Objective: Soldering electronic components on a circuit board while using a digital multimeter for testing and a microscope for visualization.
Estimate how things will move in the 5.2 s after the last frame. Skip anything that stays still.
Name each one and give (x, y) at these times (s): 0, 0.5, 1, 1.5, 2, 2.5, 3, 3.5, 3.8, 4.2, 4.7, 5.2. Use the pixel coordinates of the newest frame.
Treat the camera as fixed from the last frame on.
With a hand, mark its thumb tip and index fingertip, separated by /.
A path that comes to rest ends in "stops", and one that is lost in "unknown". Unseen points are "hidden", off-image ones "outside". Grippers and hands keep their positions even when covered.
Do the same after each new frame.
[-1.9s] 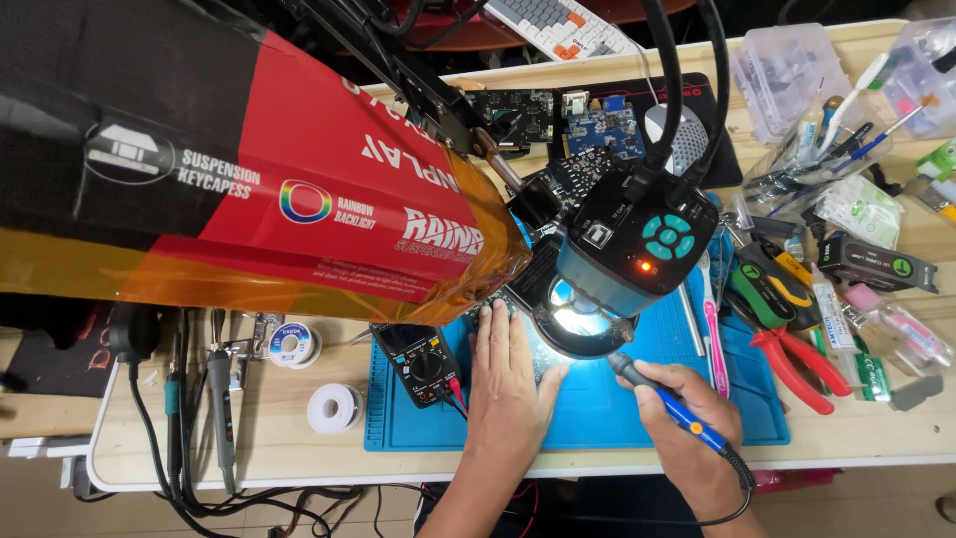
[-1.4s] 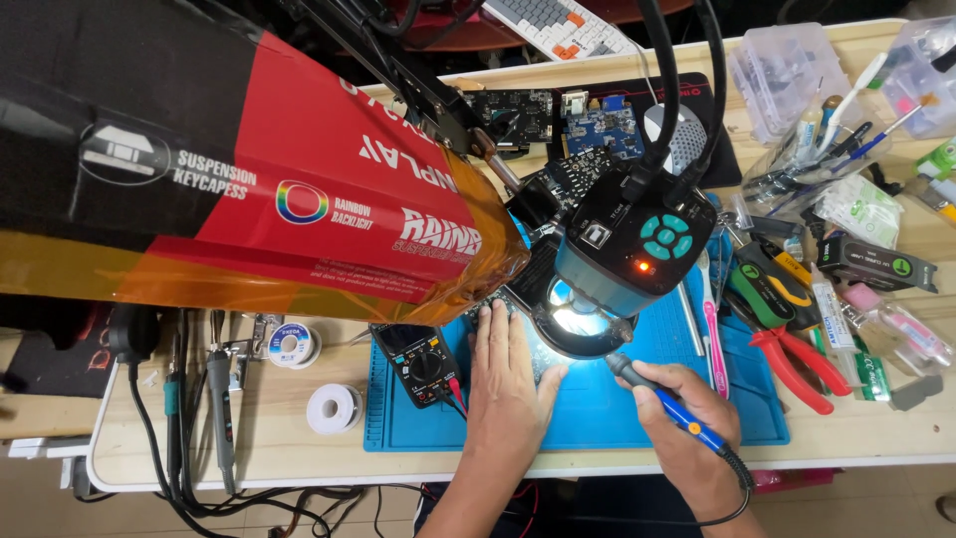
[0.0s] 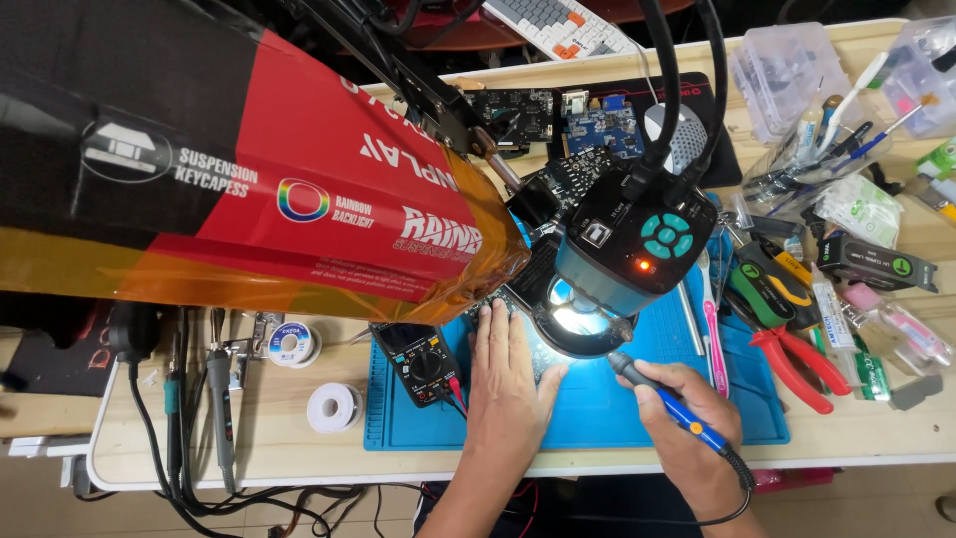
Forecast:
right hand: (639, 387)/(634, 369) (638, 389)/(633, 369) (637, 389)/(632, 369) (636, 389)/(631, 369) (638, 389)/(631, 369) (637, 389)/(631, 369) (637, 388)/(632, 368) (647, 389)/(649, 354) (649, 390)/(645, 352) (637, 396)/(645, 372) (637, 390)/(645, 373) (631, 393)/(635, 364)

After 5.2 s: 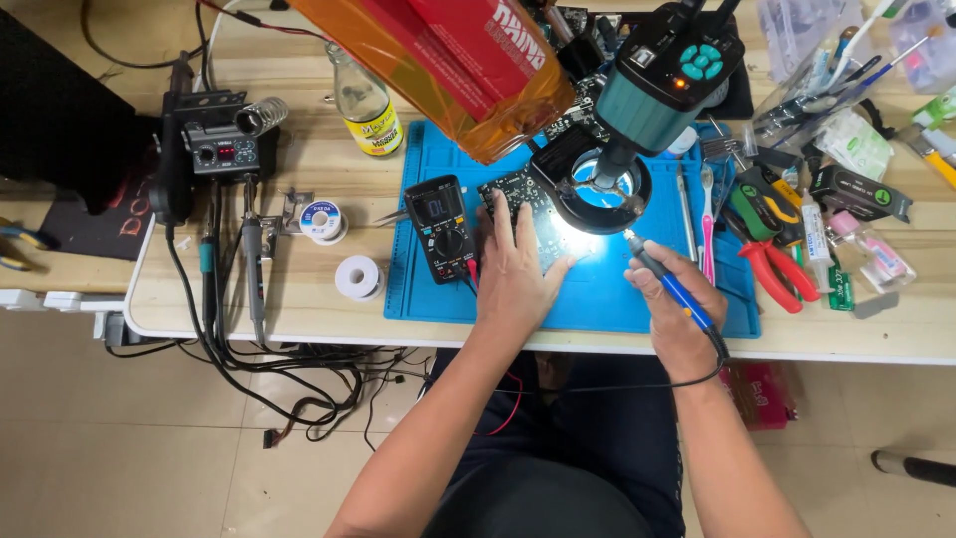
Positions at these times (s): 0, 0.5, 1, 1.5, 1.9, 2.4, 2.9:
blue-handled soldering iron: (672, 285) (672, 283) (683, 288) (691, 253) (700, 242) (694, 248) (695, 252)
left hand: (569, 259)/(525, 208) (571, 258)/(526, 209) (573, 258)/(522, 206) (584, 256)/(525, 181) (581, 251)/(517, 173) (582, 239)/(524, 175) (581, 248)/(524, 187)
right hand: (636, 268)/(643, 243) (639, 266)/(644, 243) (654, 265)/(659, 244) (652, 241)/(654, 222) (657, 225)/(656, 220) (659, 239)/(657, 231) (658, 242)/(651, 236)

